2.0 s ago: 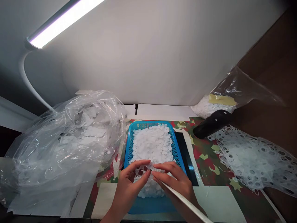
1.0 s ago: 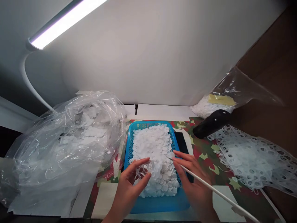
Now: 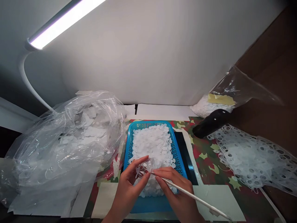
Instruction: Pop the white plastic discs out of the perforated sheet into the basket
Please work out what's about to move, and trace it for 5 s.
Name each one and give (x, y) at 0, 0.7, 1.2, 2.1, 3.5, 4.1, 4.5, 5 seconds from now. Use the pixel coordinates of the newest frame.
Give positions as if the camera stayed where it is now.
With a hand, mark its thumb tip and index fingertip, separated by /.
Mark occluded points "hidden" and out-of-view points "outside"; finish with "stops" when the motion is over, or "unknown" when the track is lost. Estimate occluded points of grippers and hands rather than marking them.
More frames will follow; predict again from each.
white-handled craft knife: (191, 196) (181, 195) (172, 199) (199, 179) (174, 191) (181, 196) (179, 196) (204, 187)
right hand: (159, 179)/(153, 176) (156, 175)/(150, 175) (153, 175)/(146, 173) (170, 165)/(165, 163) (153, 171)/(146, 169) (155, 174)/(148, 168) (157, 172)/(150, 165) (171, 166)/(166, 164)

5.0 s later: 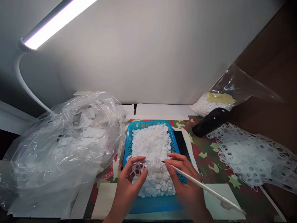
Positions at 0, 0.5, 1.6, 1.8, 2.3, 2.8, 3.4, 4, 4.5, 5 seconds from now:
white-handled craft knife: (203, 186) (184, 177) (171, 175) (170, 173) (184, 174) (184, 171) (186, 184) (183, 195) (180, 190) (181, 197)
left hand: (148, 169)/(145, 160) (149, 169)/(145, 161) (147, 169)/(141, 161) (147, 170)/(141, 162) (147, 169)/(141, 160) (149, 168)/(141, 161) (148, 168)/(142, 161) (148, 169)/(142, 164) (147, 172)/(141, 166) (149, 171)/(142, 167)
right hand: (170, 166)/(165, 164) (158, 169)/(155, 173) (152, 170)/(149, 176) (153, 170)/(150, 177) (158, 169)/(154, 173) (160, 167)/(156, 172) (158, 171)/(153, 172) (156, 173)/(150, 173) (154, 174)/(149, 174) (157, 176)/(151, 168)

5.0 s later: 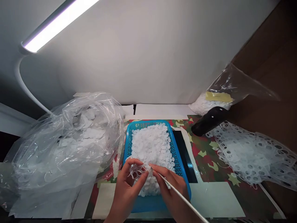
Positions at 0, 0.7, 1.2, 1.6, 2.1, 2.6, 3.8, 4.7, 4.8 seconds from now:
white-handled craft knife: (180, 195) (186, 196) (179, 198) (213, 187) (177, 163) (184, 160) (187, 174) (194, 193) (193, 192)
translucent perforated plastic sheet: (138, 171) (141, 171) (139, 169) (137, 168) (143, 170) (151, 163) (149, 165) (149, 168) (149, 168)
left hand: (148, 170)/(141, 167) (151, 170)/(145, 162) (149, 167)/(143, 161) (145, 165)/(140, 160) (148, 170)/(145, 165) (130, 173)/(129, 158) (151, 169)/(148, 160) (153, 174)/(149, 158) (153, 174)/(149, 157)
right hand: (156, 175)/(150, 168) (158, 175)/(152, 168) (158, 175)/(151, 170) (177, 165)/(174, 159) (162, 164)/(156, 167) (170, 159)/(166, 163) (161, 173)/(159, 178) (160, 178)/(154, 175) (159, 177)/(153, 175)

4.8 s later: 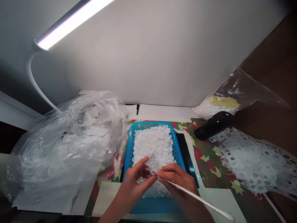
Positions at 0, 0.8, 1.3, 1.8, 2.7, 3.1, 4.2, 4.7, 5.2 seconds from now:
white-handled craft knife: (196, 197) (180, 206) (174, 209) (191, 200) (184, 203) (176, 207) (178, 202) (186, 200) (201, 187)
right hand: (161, 180)/(155, 177) (158, 182)/(152, 179) (157, 182)/(150, 180) (165, 181)/(159, 179) (159, 182)/(152, 179) (157, 181)/(151, 178) (155, 180)/(149, 177) (164, 176)/(157, 171) (167, 171)/(162, 169)

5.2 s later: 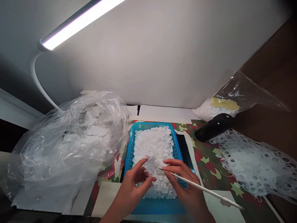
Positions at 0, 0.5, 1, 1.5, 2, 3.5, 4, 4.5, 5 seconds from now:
white-handled craft knife: (201, 188) (187, 186) (174, 192) (183, 196) (192, 194) (174, 198) (194, 193) (203, 188) (197, 194)
translucent perforated plastic sheet: (151, 170) (149, 170) (150, 176) (150, 184) (149, 185) (148, 187) (148, 185) (147, 184) (146, 184)
left hand: (152, 174)/(149, 158) (153, 176)/(149, 158) (153, 179)/(152, 160) (152, 170)/(149, 157) (152, 171)/(151, 159) (152, 171)/(152, 162) (152, 172)/(151, 158) (151, 171)/(149, 160) (148, 166)/(149, 162)
right hand: (168, 172)/(163, 170) (158, 173)/(153, 172) (154, 172)/(149, 172) (158, 176)/(151, 168) (166, 171)/(161, 164) (154, 174)/(148, 170) (173, 167)/(168, 160) (167, 171)/(161, 168) (160, 173)/(155, 171)

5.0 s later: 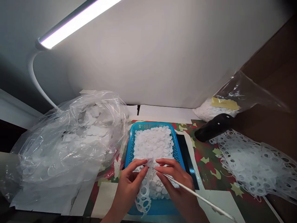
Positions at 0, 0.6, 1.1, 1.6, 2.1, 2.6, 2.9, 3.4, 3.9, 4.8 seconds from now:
white-handled craft knife: (197, 195) (175, 187) (190, 194) (207, 192) (214, 185) (206, 185) (199, 178) (187, 173) (198, 181) (194, 197)
translucent perforated plastic sheet: (146, 185) (145, 187) (146, 186) (146, 187) (146, 191) (145, 190) (146, 190) (146, 194) (145, 192) (146, 192)
left hand: (148, 167)/(149, 162) (150, 169)/(151, 162) (152, 171)/(151, 160) (154, 172)/(155, 167) (155, 172)/(155, 174) (150, 167)/(154, 171) (151, 168)/(153, 168) (154, 172)/(154, 173) (152, 172)/(149, 177) (153, 173)/(151, 179)
right hand: (160, 174)/(155, 171) (153, 170)/(148, 169) (164, 168)/(159, 163) (166, 170)/(160, 166) (176, 164)/(171, 162) (170, 169)/(165, 167) (168, 172)/(162, 172) (165, 173)/(159, 175) (166, 173)/(160, 172) (160, 176)/(154, 176)

